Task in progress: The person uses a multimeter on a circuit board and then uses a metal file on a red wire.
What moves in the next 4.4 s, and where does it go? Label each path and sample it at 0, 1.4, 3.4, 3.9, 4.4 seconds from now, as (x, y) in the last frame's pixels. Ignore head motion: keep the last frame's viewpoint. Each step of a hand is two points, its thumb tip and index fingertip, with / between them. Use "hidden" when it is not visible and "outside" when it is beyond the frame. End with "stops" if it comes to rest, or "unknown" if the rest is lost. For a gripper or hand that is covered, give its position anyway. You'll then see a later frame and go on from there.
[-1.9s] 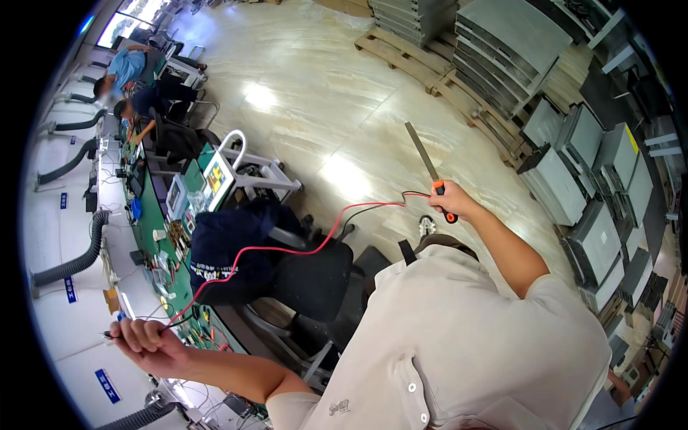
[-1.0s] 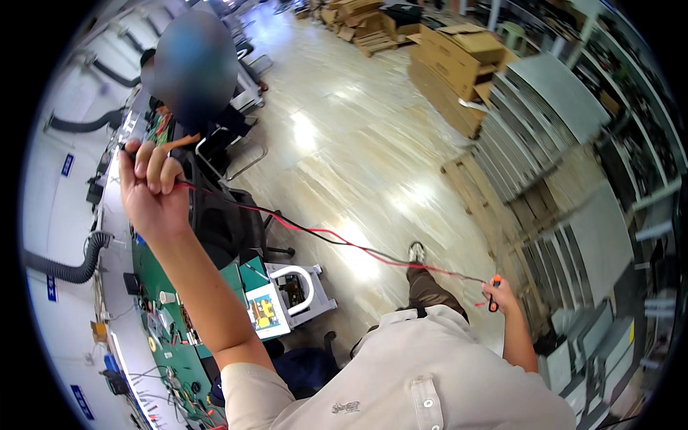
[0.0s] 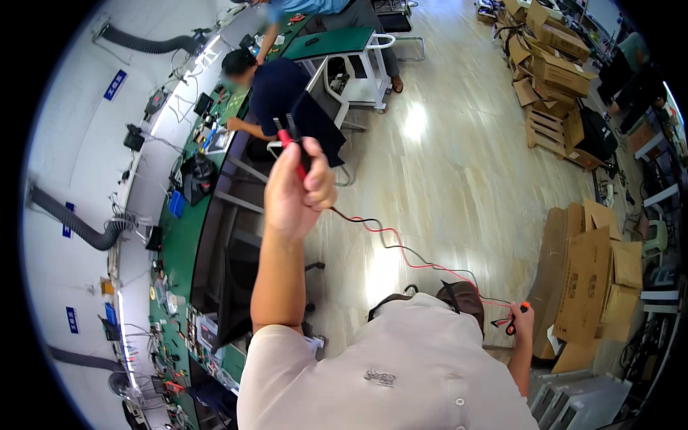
metal file with orange-black handle: (523, 309) (524, 38) hidden hidden outside
red multimeter test lead: (400, 242) (487, 14) hidden hidden outside
black multimeter test lead: (392, 246) (489, 2) hidden hidden outside
left hand: (288, 147)/(311, 152) outside unknown
right hand: (514, 303)/(517, 310) (518, 39)/(522, 42) unknown

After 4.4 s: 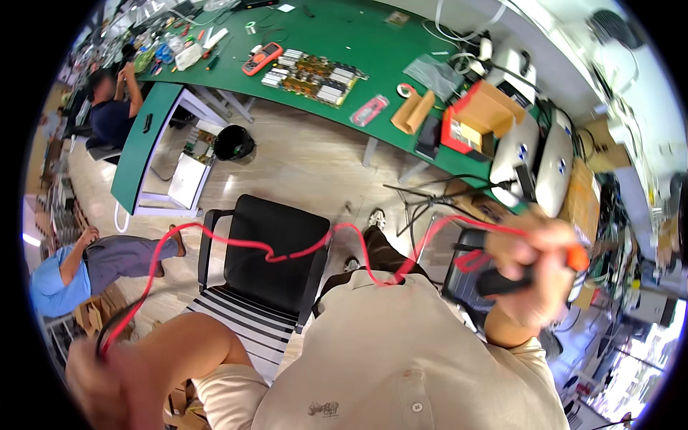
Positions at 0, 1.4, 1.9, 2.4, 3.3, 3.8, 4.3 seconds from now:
metal file with orange-black handle: (559, 263) (382, 73) (380, 60) stops
red multimeter test lead: (328, 234) (283, 89) (294, 92) (294, 92) (294, 92) (294, 92) (293, 73)
black multimeter test lead: (140, 299) (262, 103) (259, 91) stops
black office chair with armrests: (269, 263) (269, 263) (269, 263) (308, 258) (265, 227) (270, 196) (166, 263)
right hand: (550, 260)/(535, 238) (377, 82)/(387, 85) (381, 69)/(389, 67) (329, 253)/(342, 258) (329, 205)/(331, 216) (326, 196)/(333, 201) (364, 96)/(366, 97)

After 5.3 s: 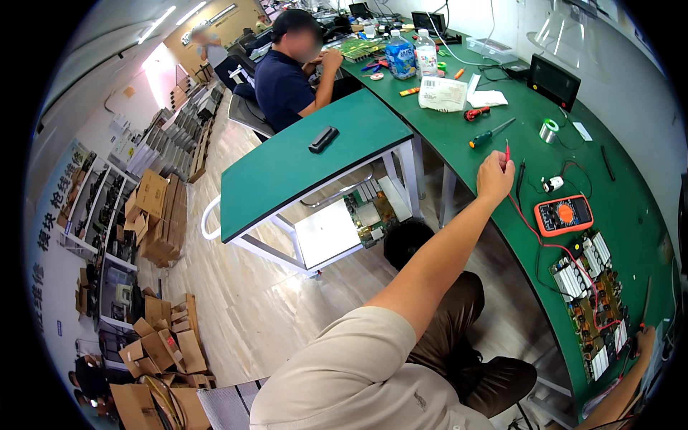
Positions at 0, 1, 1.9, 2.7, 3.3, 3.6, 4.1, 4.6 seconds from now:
metal file with orange-black handle: (644, 317) (640, 350) (627, 345) (619, 335) (487, 241) (505, 255) (549, 270) (563, 293)
right hand: (644, 336)/(648, 334) (627, 365)/(630, 352) (610, 365)/(611, 351) (601, 364)/(603, 346) (511, 296)/(505, 266) (516, 298)/(512, 269) (551, 322)/(541, 298) (558, 335)/(550, 317)

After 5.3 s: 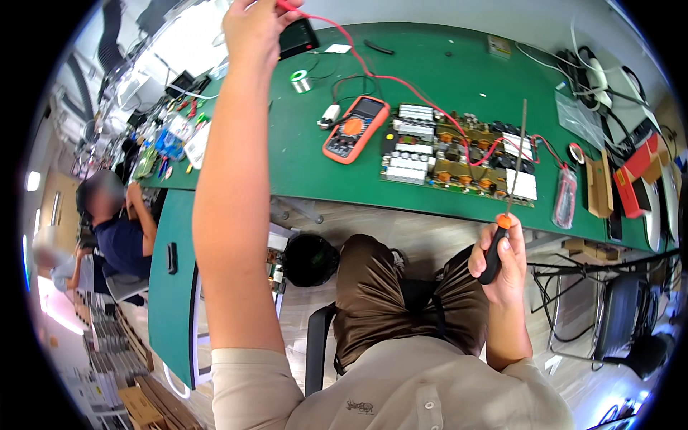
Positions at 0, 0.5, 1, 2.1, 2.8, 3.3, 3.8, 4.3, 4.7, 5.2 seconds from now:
metal file with orange-black handle: (513, 191) (447, 109) (389, 96) (559, 41) (521, 67) (537, 63) (503, 85) (546, 79) (538, 80) (541, 90)
red multimeter test lead: (425, 99) (380, 116) (339, 89) (327, 92) (312, 96) (330, 76) (241, 54) (219, 182) (228, 192) (233, 196)
black multimeter test lead: (376, 84) (376, 84) (376, 84) hidden (510, 111) (503, 118) stops
left hand: outside (254, 29)/(261, 34) (246, 40)/(256, 41) (160, 92)/(173, 89) (59, 109)/(69, 95) unknown
right hand: (505, 240)/(502, 217) (424, 129)/(415, 139) (378, 110)/(376, 124) (551, 44)/(549, 36) (529, 87)/(533, 82) (522, 87)/(519, 89) (491, 79)/(487, 78) (534, 77)/(530, 79) (530, 75)/(527, 81) (531, 95)/(530, 100)

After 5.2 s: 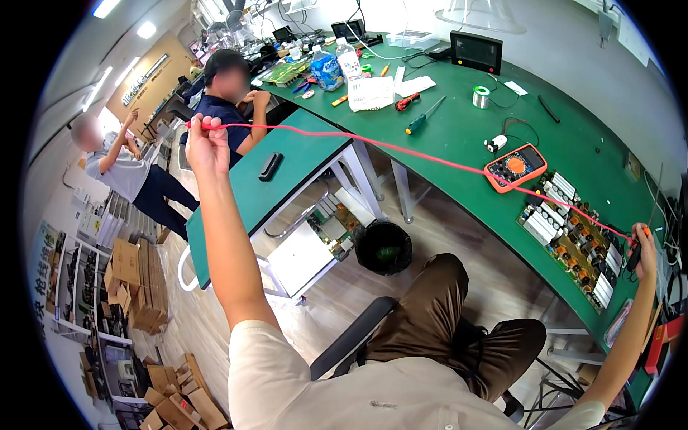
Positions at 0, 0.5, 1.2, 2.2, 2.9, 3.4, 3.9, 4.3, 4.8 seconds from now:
metal file with orange-black handle: (648, 224) (645, 224) (653, 197) (646, 200) (648, 195) (641, 192) (645, 200) (641, 203) (657, 203)
red multimeter test lead: (419, 155) (415, 138) (451, 208) (528, 270) (532, 268) (529, 275) (539, 264) (540, 277) (530, 277)
left hand: (194, 119)/(201, 114) (208, 107)/(213, 111) (321, 38)/(326, 40) (620, 198)/(615, 193) (608, 181)/(606, 179) (606, 174)/(599, 179) (608, 173)/(602, 179) (601, 178)/(595, 183) (575, 149)/(584, 164)
right hand: (640, 224)/(637, 227) (646, 218)/(643, 218) (661, 191)/(654, 187) (646, 190)/(630, 163) (631, 196)/(627, 194) (627, 189)/(620, 184) (625, 195)/(622, 187) (622, 197)/(617, 191) (641, 189)/(638, 184)

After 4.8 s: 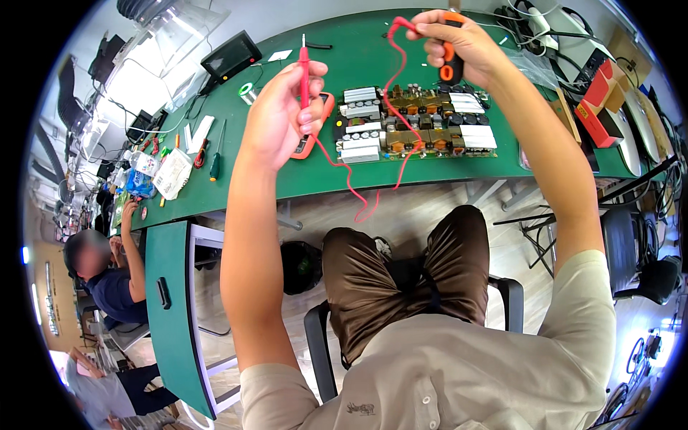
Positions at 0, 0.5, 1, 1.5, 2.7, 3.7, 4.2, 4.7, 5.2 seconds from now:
metal file with orange-black handle: (454, 19) (442, 41) (438, 34) (374, 187) (290, 236) (298, 258) (310, 255) (305, 241) (291, 255)
red multimeter test lead: (371, 204) (373, 222) (367, 228) (393, 183) (394, 223) (410, 245) (415, 241) (412, 241) (402, 243)
left hand: (298, 70)/(323, 71) (249, 138)/(271, 119) (256, 188)/(269, 161) (304, 222)/(316, 200) (276, 256)/(284, 245) (289, 278)/(297, 273) (301, 264)/(310, 264) (292, 264)/(300, 261) (286, 272)/(294, 273)
right hand: (421, 25)/(416, 25) (440, 61)/(439, 61) (432, 47)/(436, 53) (403, 188)/(385, 242) (311, 242)/(324, 236) (312, 264)/(325, 268) (324, 264)/(337, 266) (318, 252)/(329, 256) (305, 261)/(316, 263)

